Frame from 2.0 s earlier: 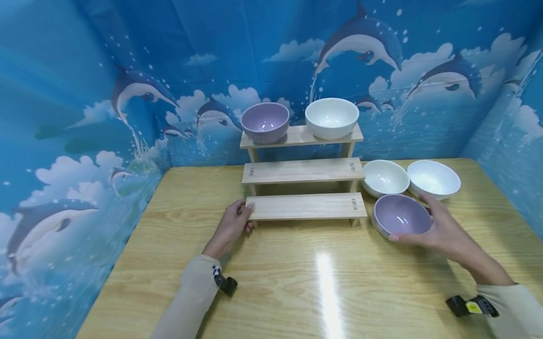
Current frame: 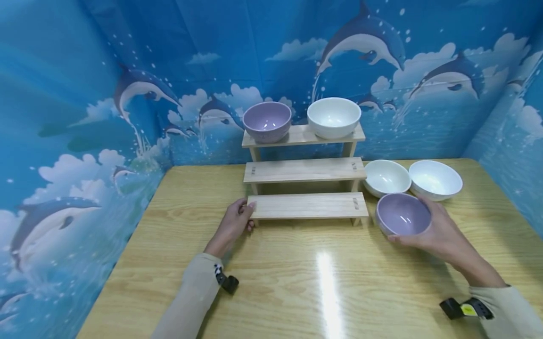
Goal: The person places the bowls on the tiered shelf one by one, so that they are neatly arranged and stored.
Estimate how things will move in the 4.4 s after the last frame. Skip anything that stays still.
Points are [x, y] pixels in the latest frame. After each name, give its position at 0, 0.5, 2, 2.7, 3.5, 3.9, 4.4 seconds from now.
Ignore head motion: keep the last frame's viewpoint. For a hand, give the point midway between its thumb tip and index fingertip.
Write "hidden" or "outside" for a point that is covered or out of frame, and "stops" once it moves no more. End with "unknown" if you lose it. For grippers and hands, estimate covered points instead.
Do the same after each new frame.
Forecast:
purple bowl: [404, 217] [406, 214] [361, 201] [328, 199] [306, 197] [298, 192] [287, 187]
right hand: [404, 215] [404, 214] [363, 201] [331, 199] [308, 196] [300, 192] [290, 186]

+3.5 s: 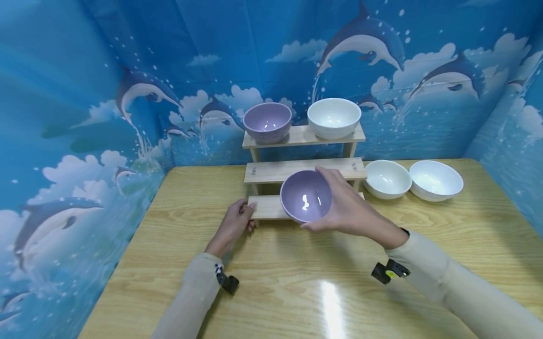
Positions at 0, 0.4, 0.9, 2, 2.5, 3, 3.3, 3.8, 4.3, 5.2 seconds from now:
purple bowl: [306, 197] [298, 192] [287, 187] [276, 173] [274, 168] [272, 166] stops
right hand: [308, 196] [300, 192] [290, 187] [279, 172] [275, 167] [273, 164] [273, 163] [273, 163] [273, 162] [277, 162]

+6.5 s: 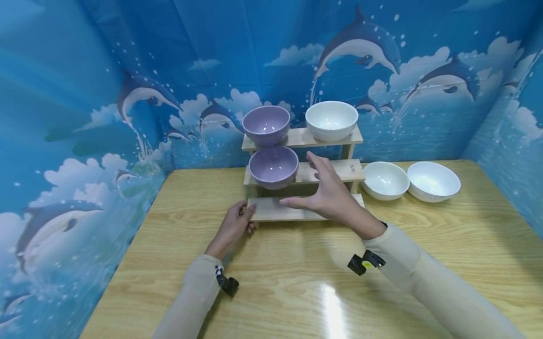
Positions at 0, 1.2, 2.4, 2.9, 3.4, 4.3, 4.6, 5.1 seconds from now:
right hand: [295, 176] [358, 185] [417, 185] [431, 183] [435, 188] [436, 184] stops

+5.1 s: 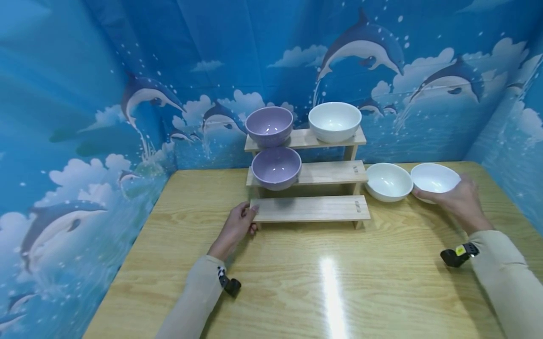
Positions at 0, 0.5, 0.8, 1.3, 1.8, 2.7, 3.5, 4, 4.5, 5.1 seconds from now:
white bowl: [435, 181] [436, 182] [442, 180] [448, 174] [440, 168] [411, 165] [383, 167] [366, 168] [357, 168] [347, 167]
right hand: [438, 184] [439, 185] [441, 183] [446, 175] [444, 170] [414, 165] [386, 168] [369, 168] [360, 168] [350, 167]

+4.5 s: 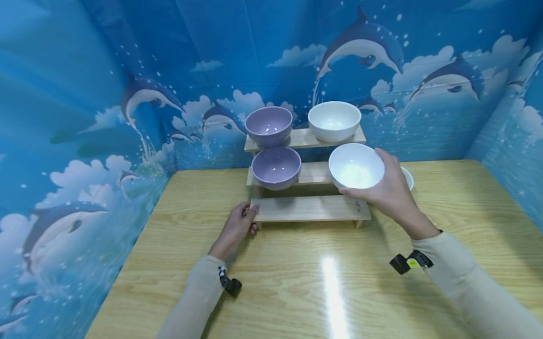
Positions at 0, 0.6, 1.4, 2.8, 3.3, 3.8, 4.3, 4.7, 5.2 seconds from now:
white bowl: [356, 168] [347, 166] [340, 165] stops
right hand: [360, 167] [350, 166] [341, 164] [336, 161] [357, 157] [379, 155] [399, 159] [407, 166] [405, 176]

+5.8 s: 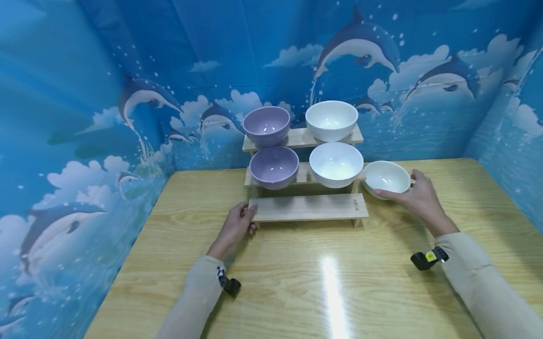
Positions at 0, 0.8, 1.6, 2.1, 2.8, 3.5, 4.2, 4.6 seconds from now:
off-white bowl: [387, 180] [385, 178] [391, 181] [399, 182] [394, 190] [379, 202] [361, 208] [353, 211]
right hand: [395, 180] [385, 180] [394, 182] [401, 184] [395, 190] [383, 201] [365, 207] [356, 210]

